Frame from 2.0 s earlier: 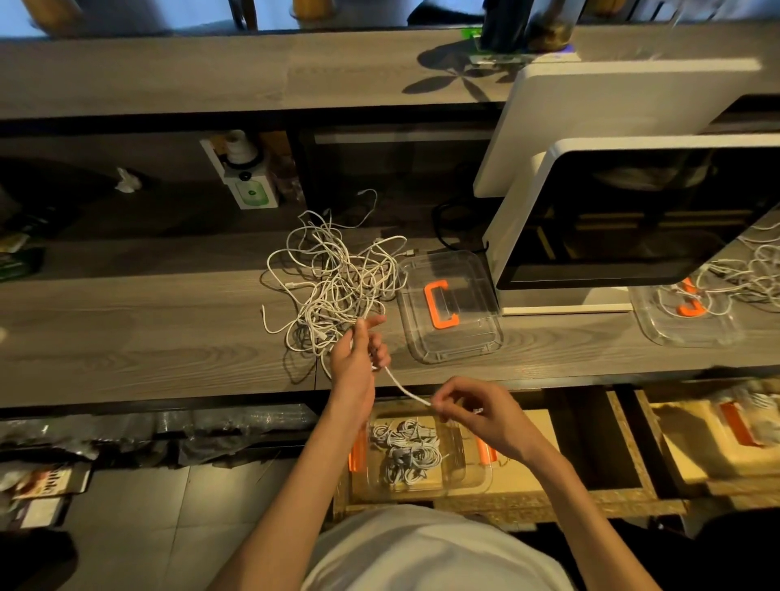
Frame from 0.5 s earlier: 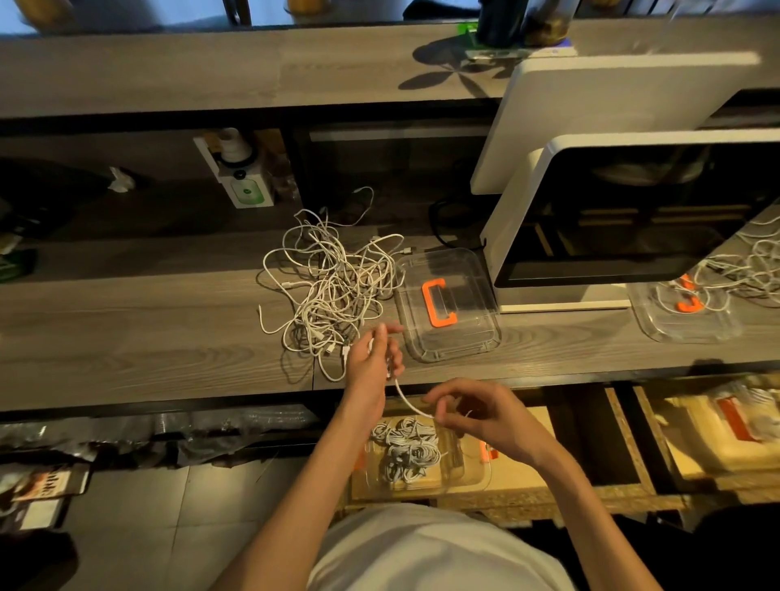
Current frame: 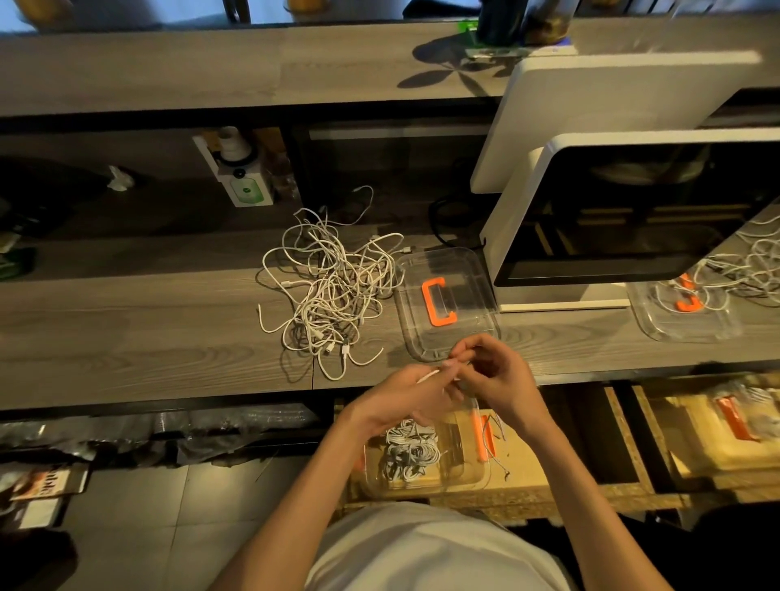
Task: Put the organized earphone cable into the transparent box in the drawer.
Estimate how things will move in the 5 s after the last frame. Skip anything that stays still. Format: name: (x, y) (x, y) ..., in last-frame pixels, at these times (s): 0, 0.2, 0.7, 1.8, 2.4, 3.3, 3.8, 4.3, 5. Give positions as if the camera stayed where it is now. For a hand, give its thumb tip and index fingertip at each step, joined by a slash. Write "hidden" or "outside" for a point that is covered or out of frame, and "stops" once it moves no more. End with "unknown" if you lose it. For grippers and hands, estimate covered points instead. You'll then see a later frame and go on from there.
white earphone cable: (431, 375) (428, 363) (392, 350) (420, 380) (372, 344) (416, 389) (404, 367) (393, 361) (374, 369)
left hand: (457, 364)/(461, 396) (431, 343)/(444, 364) (371, 315)/(395, 315) (441, 356)/(456, 383) (357, 314)/(380, 311) (440, 345)/(459, 384) (416, 333)/(428, 360) (381, 336)/(399, 336) (354, 357)/(373, 357)
right hand: (449, 366)/(453, 356) (483, 358)/(481, 354) (458, 380)/(454, 374) (450, 349)/(454, 344) (460, 371)/(456, 365) (428, 357)/(434, 343) (466, 349)/(458, 359) (440, 365)/(436, 366) (422, 378)/(413, 379)

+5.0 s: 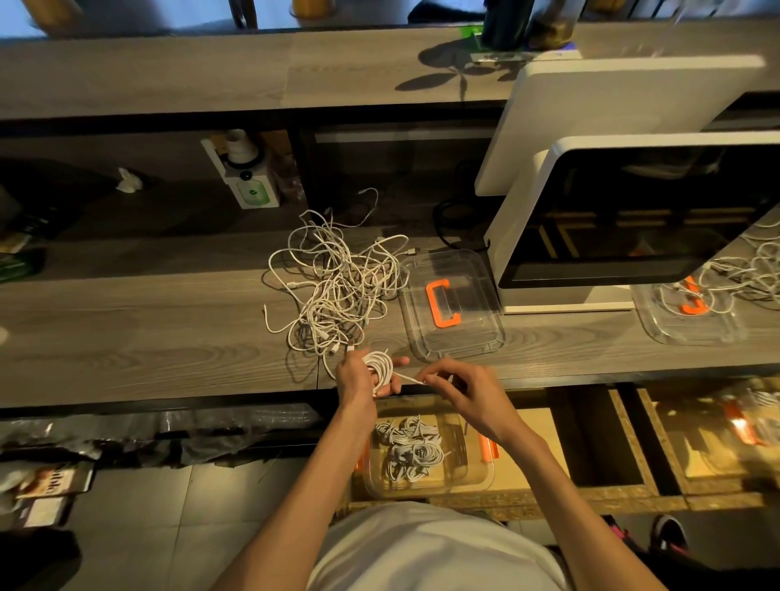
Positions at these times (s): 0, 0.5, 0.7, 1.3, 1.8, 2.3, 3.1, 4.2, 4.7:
white earphone cable: (379, 369) (384, 373) (383, 371) (394, 369) (412, 383) (410, 378) (393, 371) (402, 384) (408, 384)
left hand: (358, 357)/(378, 357) (381, 357)/(407, 363) (391, 346)/(406, 358) (399, 346)/(410, 368) (395, 328)/(441, 366) (398, 357)/(409, 361) (396, 353)/(410, 362) (400, 351)/(413, 368) (418, 342)/(421, 362)
right hand: (427, 378)/(417, 379) (441, 376)/(431, 377) (442, 386)/(432, 386) (428, 383)/(410, 383) (421, 345)/(419, 342) (425, 374)/(431, 377) (432, 391)/(436, 397) (412, 369)/(402, 366) (413, 361)/(411, 360)

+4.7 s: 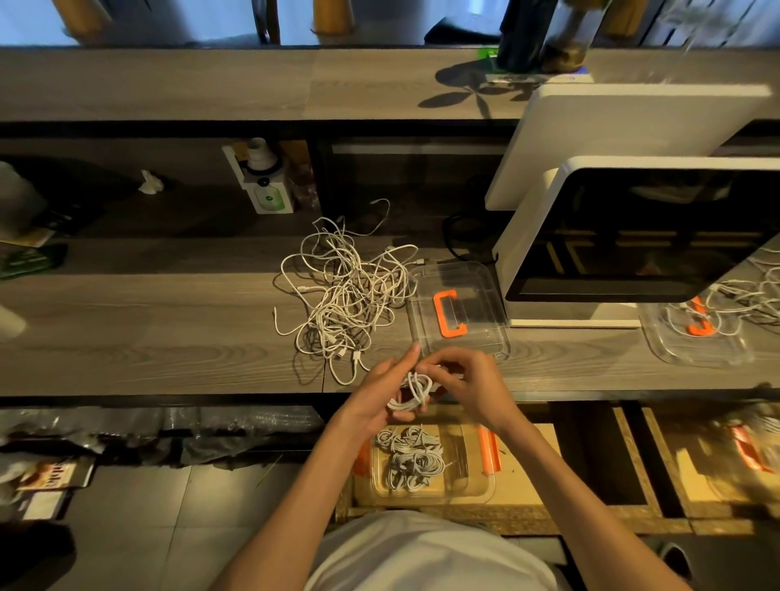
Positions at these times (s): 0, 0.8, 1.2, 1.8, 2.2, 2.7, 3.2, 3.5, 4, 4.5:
white earphone cable: (414, 390) (423, 368) (417, 360) (419, 354) (415, 352) (418, 346) (421, 351) (422, 347) (421, 348) (412, 348)
left hand: (425, 348)/(427, 370) (424, 349)/(432, 358) (434, 367)/(438, 359) (428, 362)/(434, 353) (413, 342)/(421, 339) (411, 341)/(415, 340) (421, 347)/(423, 338) (424, 339)/(426, 329) (418, 339)/(423, 329) (405, 340)/(415, 326)
right hand: (420, 367)/(418, 367) (439, 357)/(436, 362) (434, 357)/(433, 361) (438, 352)/(436, 357) (435, 356)/(442, 343) (423, 361)/(427, 349) (427, 365)/(430, 356) (430, 361)/(443, 345) (430, 363)/(434, 364) (438, 364)/(431, 351)

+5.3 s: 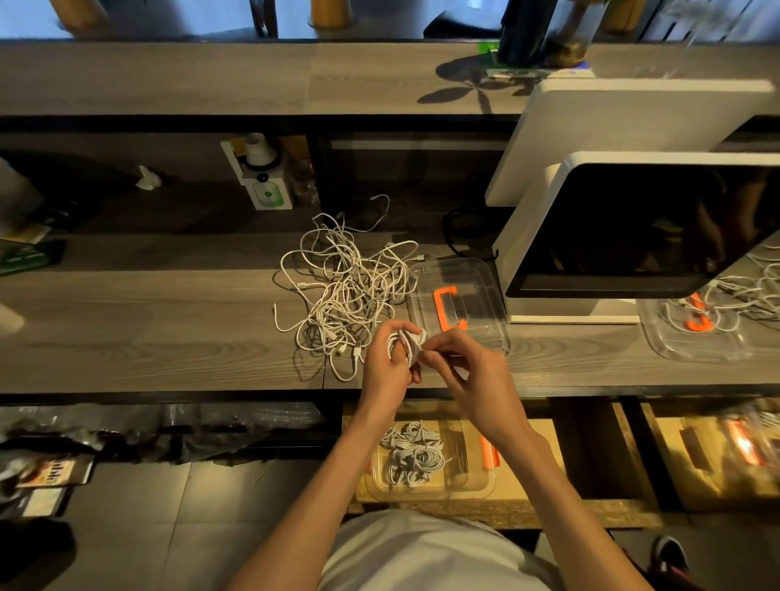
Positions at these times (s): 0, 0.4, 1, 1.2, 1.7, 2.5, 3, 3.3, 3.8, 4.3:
left hand: (400, 346)/(417, 335) (405, 345)/(421, 334) (404, 338)/(416, 325) (403, 340)/(412, 327) (400, 343)/(414, 332) (414, 334)/(424, 336) (402, 337)/(413, 337) stops
right hand: (428, 357)/(426, 350) (432, 344)/(432, 335) (427, 344)/(425, 339) (427, 346)/(426, 340) (422, 348)/(420, 343) (425, 359)/(424, 346) (422, 357)/(412, 338) (421, 361)/(407, 337) (422, 363)/(420, 344) (416, 361)/(408, 350)

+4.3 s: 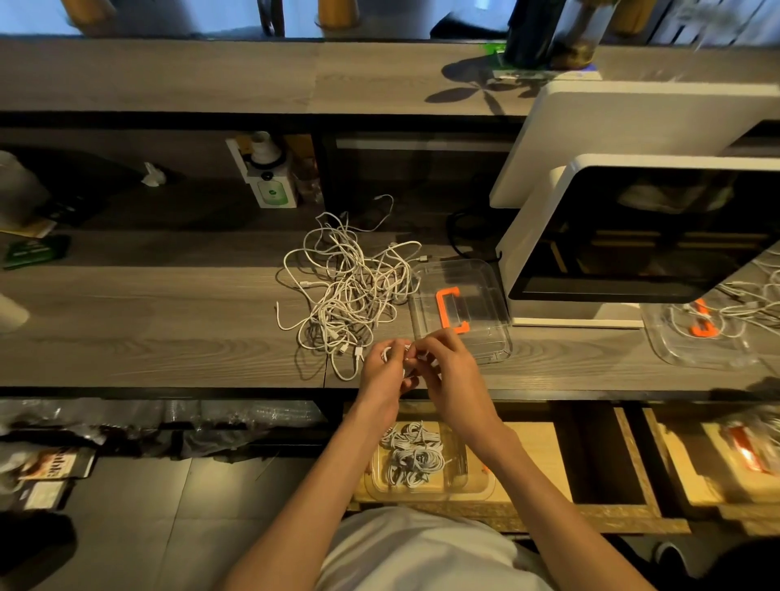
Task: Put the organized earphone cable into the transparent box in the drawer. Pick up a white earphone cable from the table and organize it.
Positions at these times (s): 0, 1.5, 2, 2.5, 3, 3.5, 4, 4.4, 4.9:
white earphone cable: (403, 357) (435, 422) (433, 425) (436, 425) (430, 424) hidden hidden hidden hidden
white earphone cable: hidden hidden hidden hidden hidden hidden hidden (362, 345) (381, 240)
transparent box with orange latches: (428, 453) (428, 453) (428, 453) (428, 453) (428, 446) (431, 454) (407, 429) stops
left hand: (403, 343)/(409, 344) (427, 416)/(424, 423) (417, 411)/(421, 415) (427, 421)/(419, 425) (395, 473)/(391, 486) (394, 486)/(388, 505) (343, 398)/(352, 406) (313, 340)/(329, 343) (356, 285)/(359, 288)
right hand: (417, 361)/(409, 350) (439, 421)/(447, 419) (440, 431)/(442, 427) (448, 432)/(451, 428) (452, 466)/(452, 475) (452, 488)/(452, 498) (384, 395)/(382, 388) (358, 392)/(355, 379) (415, 216)/(413, 219)

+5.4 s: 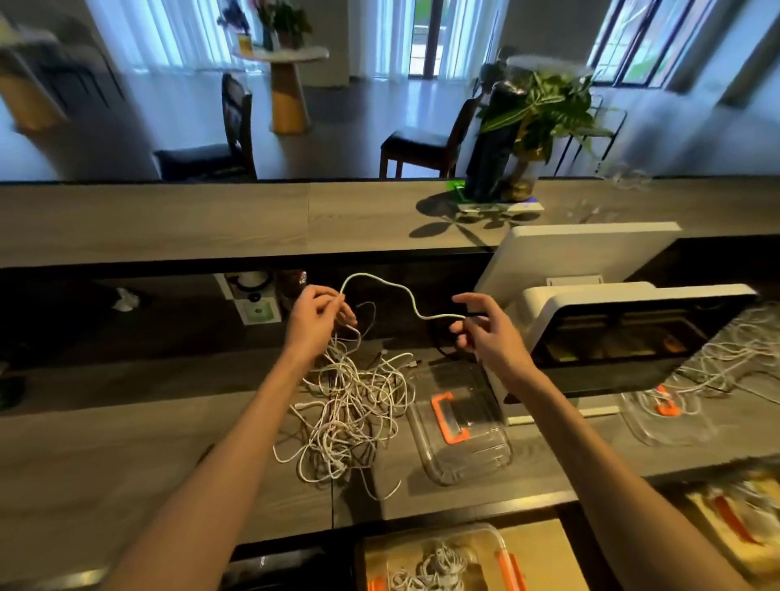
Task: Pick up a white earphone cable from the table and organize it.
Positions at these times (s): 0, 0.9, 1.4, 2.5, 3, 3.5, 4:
white earphone cable: (388, 284) (447, 295) (434, 327) (454, 346) (494, 408) (475, 397) (469, 467)
left hand: (338, 298)/(341, 299) (362, 363)/(365, 380) (359, 269)/(361, 276) (366, 338)/(376, 357) (479, 428)/(462, 424) (432, 427)/(434, 429) (410, 413)/(424, 436)
right hand: (468, 320)/(455, 303) (519, 238)/(505, 241) (460, 286)/(441, 282) (478, 369)/(461, 387) (488, 405)/(471, 407) (483, 426)/(468, 415) (483, 454)/(491, 423)

